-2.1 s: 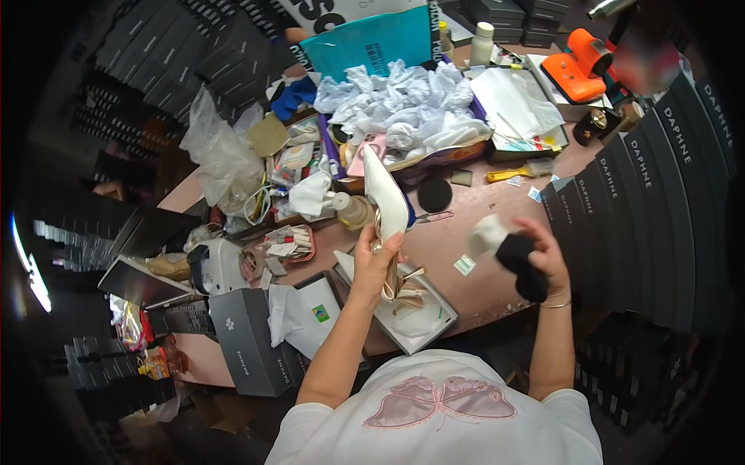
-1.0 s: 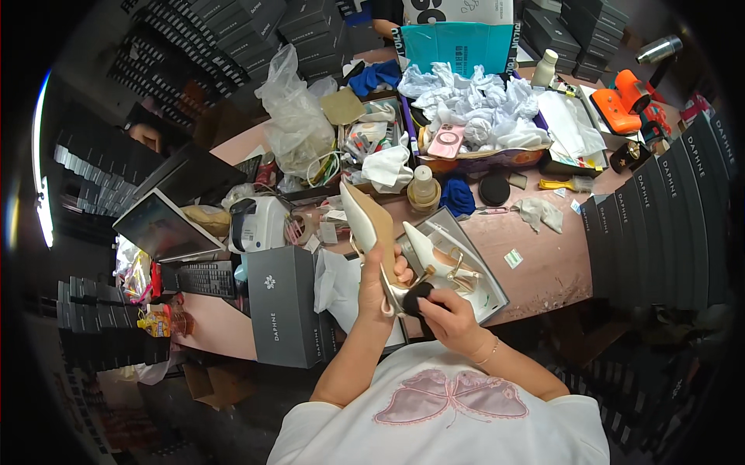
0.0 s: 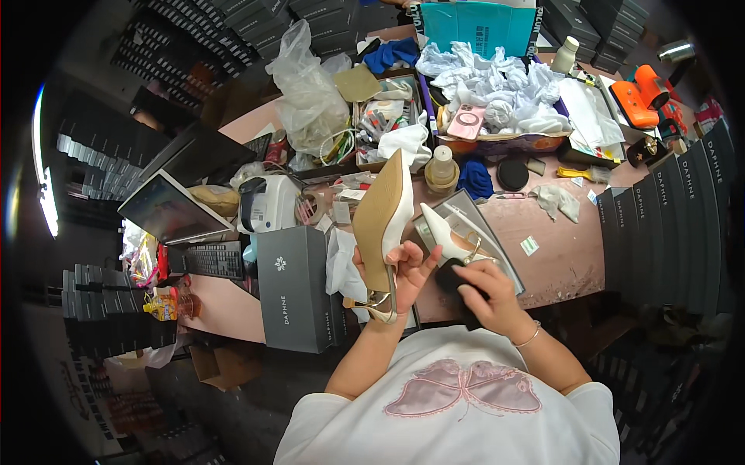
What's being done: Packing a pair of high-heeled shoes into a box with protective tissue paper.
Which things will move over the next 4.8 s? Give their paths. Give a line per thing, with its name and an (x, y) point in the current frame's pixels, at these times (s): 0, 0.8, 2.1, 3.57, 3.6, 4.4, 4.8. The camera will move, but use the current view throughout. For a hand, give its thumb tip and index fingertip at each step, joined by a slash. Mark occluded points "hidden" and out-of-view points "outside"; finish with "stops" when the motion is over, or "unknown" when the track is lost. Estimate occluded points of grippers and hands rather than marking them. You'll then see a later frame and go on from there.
white slingback high-heeled shoe: (382, 229) (400, 258) stops
white slingback high-heeled shoe: (452, 238) (453, 236) (430, 336) (415, 313) (418, 310) (479, 295) (511, 254)
black shoe sponge: (455, 282) (537, 293) (454, 334) (427, 280) (433, 269) (530, 241) (530, 241)
white tissue shoe bag: (480, 242) (480, 242) (480, 242) (480, 242) (480, 242) (480, 242) (465, 261)
left hand: (353, 249)/(377, 246) (461, 259)/(465, 241) (441, 350)/(439, 340) (402, 290)/(428, 279) (404, 291)/(431, 281) (462, 287)/(470, 268) (464, 239)/(456, 239)
right hand: (464, 293)/(459, 273) (539, 296)/(543, 281) (469, 342)/(460, 333) (441, 290)/(428, 278) (447, 274)/(438, 263) (483, 324)/(479, 268) (521, 304)/(536, 261)

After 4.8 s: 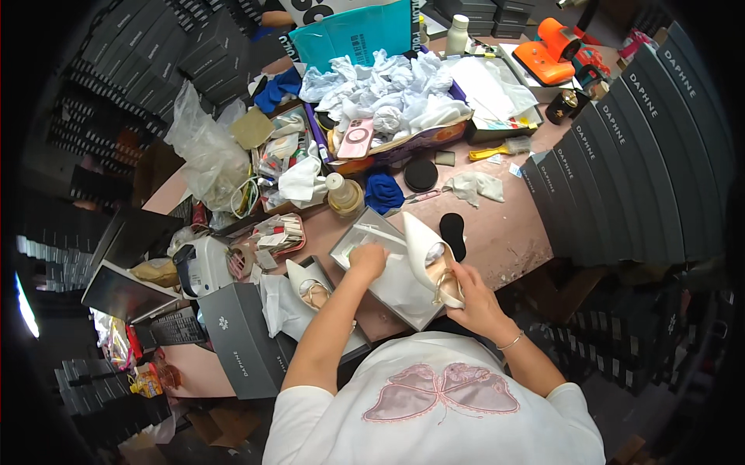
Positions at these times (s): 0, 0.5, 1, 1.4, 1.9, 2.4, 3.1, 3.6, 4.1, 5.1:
white slingback high-heeled shoe: (309, 288) (309, 288) (309, 288) (309, 288) (309, 288) (309, 288) (307, 299) (354, 308) (353, 288) (308, 294)
white slingback high-heeled shoe: (432, 258) (418, 297) (386, 295) hidden hidden hidden hidden hidden hidden hidden
off-white cleaning rag: (474, 187) (474, 187) (474, 187) (474, 187) (474, 187) (474, 187) (475, 184) (472, 191) (492, 199) (384, 211)
white tissue shoe bag: (393, 273) (370, 263) (307, 282) (374, 279) (389, 276) (371, 266) (394, 266) stops
left hand: (387, 253)/(379, 255) (356, 288)/(362, 269) (343, 312)/(344, 285) (405, 356)/(422, 346) (352, 326)/(355, 297) (391, 325)/(371, 299) (317, 310)/(321, 301) (353, 324)/(371, 313) (354, 308)/(382, 295) (338, 343)/(366, 322)
right hand: (453, 306)/(455, 261) (450, 331)/(419, 283) (402, 276)/(378, 282) (409, 264)/(385, 257) (397, 269)/(372, 262) (403, 281)/(393, 265) (468, 201)/(469, 197) (501, 195)/(501, 191) (501, 195)/(507, 196) (379, 200)/(378, 195)

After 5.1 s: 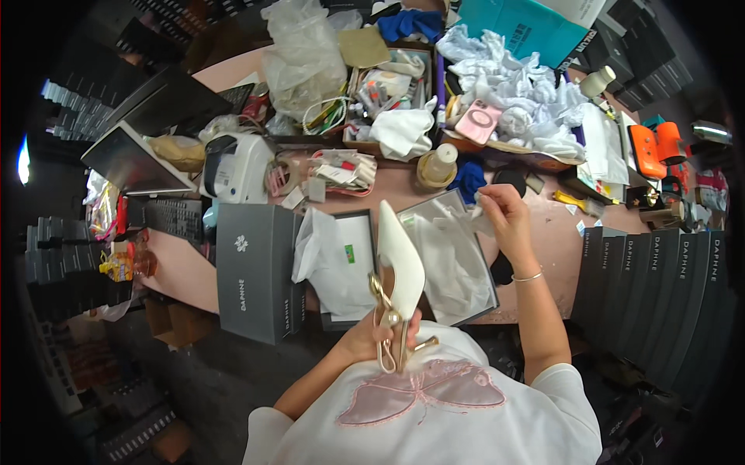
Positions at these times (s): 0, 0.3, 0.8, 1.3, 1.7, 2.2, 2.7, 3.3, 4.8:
white slingback high-heeled shoe: (399, 279) (387, 270) (379, 245) (383, 254) (381, 270) (423, 283) (416, 287) stops
off-white cleaning rag: (481, 210) (458, 166) (445, 158) (495, 173) (454, 172) (397, 357) (401, 335) (392, 361) (476, 316)
clear bottle with white cap: (439, 167) (439, 167) (437, 167) (459, 165) (438, 167) stops
left hand: (390, 331)/(419, 316) (386, 309)/(398, 309) (386, 273)/(397, 292) (386, 274)/(400, 292) (386, 288)/(400, 309) (403, 295)/(419, 313) (401, 304)/(415, 311) (399, 304)/(410, 310) (389, 290)/(405, 304)
right hand: (484, 199)/(484, 193) (464, 162)/(464, 155) (444, 165)/(449, 144) (496, 164)/(508, 156) (463, 160)/(462, 149) (416, 359)/(403, 349) (411, 351)/(403, 338) (408, 353)/(403, 348) (470, 297)/(473, 291)

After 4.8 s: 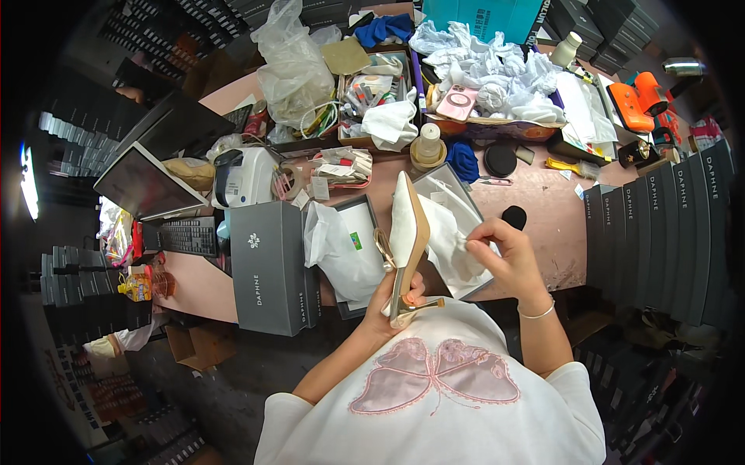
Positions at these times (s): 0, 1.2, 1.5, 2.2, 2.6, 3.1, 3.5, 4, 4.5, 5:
white slingback high-heeled shoe: (406, 242) (383, 278) (375, 288) (386, 304) (373, 313) (382, 317) (412, 316) (477, 254) (501, 262) (436, 319)
off-white cleaning rag: (471, 258) (421, 281) (459, 271) (434, 276) (479, 257) (419, 266) (542, 202) stops
white tissue shoe bag: (339, 250) (339, 250) (339, 250) (339, 250) (339, 250) (339, 250) (339, 250) (343, 256) (394, 167) (398, 254)
left hand: (394, 264)/(411, 274) (386, 242)/(398, 246) (374, 247)/(395, 253) (401, 288)/(415, 285) (385, 273)/(404, 293) (388, 286)/(419, 303) (431, 279)/(436, 278) (330, 249)/(309, 234) (395, 214)/(384, 213) (393, 305)/(409, 299)
right hand: (468, 250)/(469, 245) (440, 239)/(425, 227) (458, 263)/(455, 252) (427, 234)/(422, 226) (484, 225)/(480, 219) (448, 253)/(446, 246) (498, 264)/(484, 204) (495, 291)/(473, 267) (521, 284)/(488, 260) (433, 292)/(416, 287)

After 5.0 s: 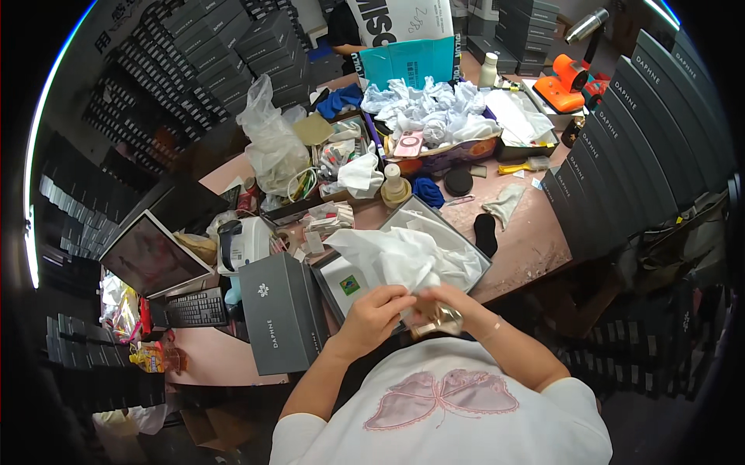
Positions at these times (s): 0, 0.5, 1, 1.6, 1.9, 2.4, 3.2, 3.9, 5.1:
white slingback high-heeled shoe: (436, 314) (446, 289) hidden hidden hidden hidden hidden hidden hidden
white tissue shoe bag: (387, 258) (401, 258) (456, 254) (311, 273) (439, 266) (530, 266) (431, 241) (433, 253) hidden
gray shoebox base: (436, 244) (436, 244) (436, 244) (436, 244) (436, 244) (436, 244) (436, 244) (429, 261) (411, 271)
gray Daphne shoebox lid: (352, 291) (352, 291) (352, 291) (352, 291) (352, 291) (352, 291) (352, 291) (367, 282) (408, 264)
left hand: (394, 304)/(406, 292) (412, 300)/(422, 281) (501, 349)/(521, 324) (326, 315)/(315, 287) (420, 252)/(402, 229) (437, 274)/(436, 270) (437, 270)/(438, 253) (383, 318)/(383, 312) (398, 287)/(398, 285)
right hand: (427, 289)/(412, 292) (442, 271)/(425, 281) (456, 259)/(441, 255) (422, 297)/(402, 286) (447, 269)/(430, 266) (537, 252)/(524, 253) (426, 237)/(426, 215) (460, 269)/(459, 246) (435, 253)/(440, 257)

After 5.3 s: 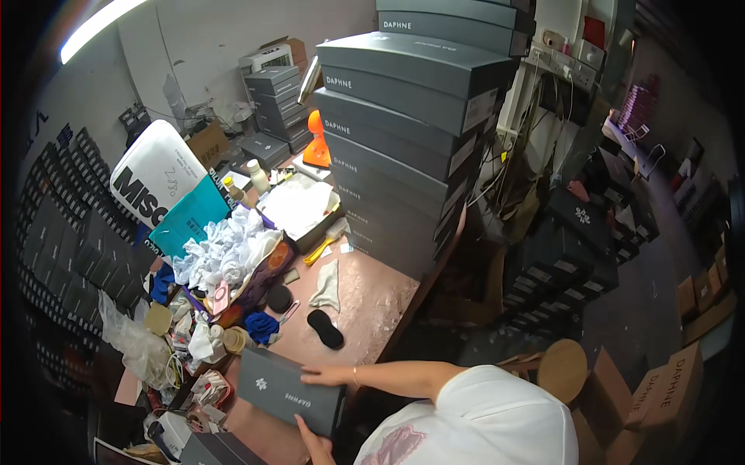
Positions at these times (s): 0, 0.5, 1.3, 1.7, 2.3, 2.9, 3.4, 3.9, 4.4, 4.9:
gray shoebox base: (296, 398) (359, 87) hidden hidden hidden hidden hidden hidden hidden hidden
gray Daphne shoebox lid: (287, 391) (333, 34) hidden hidden hidden hidden hidden hidden hidden hidden
gray Daphne shoebox lid: (209, 451) (209, 451) outside (287, 431) (273, 402) (256, 447) stops
gray shoebox base: (232, 448) (232, 448) (242, 464) (279, 441) (248, 398) stops
shoe wrapped in white tissue bag: hidden hidden hidden hidden (285, 374) (298, 390) (254, 401) (249, 415) (278, 417) (248, 417)
left hand: (294, 415)/(304, 407) (243, 168)/(274, 113) outside (291, 448)/(285, 447) (256, 431)/(259, 420) (334, 405)/(329, 396) (296, 411)/(304, 399) (262, 433)/(284, 405) (267, 432)/(283, 406) (264, 417)/(263, 410)
right hand: (302, 383)/(303, 369) (494, 80)/(483, 45) (313, 395)/(291, 383) (306, 429)/(309, 417) (306, 415)/(315, 414) (308, 369)/(296, 359) (278, 389)/(277, 385) (273, 394)/(274, 398) (286, 379)/(287, 380) (300, 419)/(279, 414)

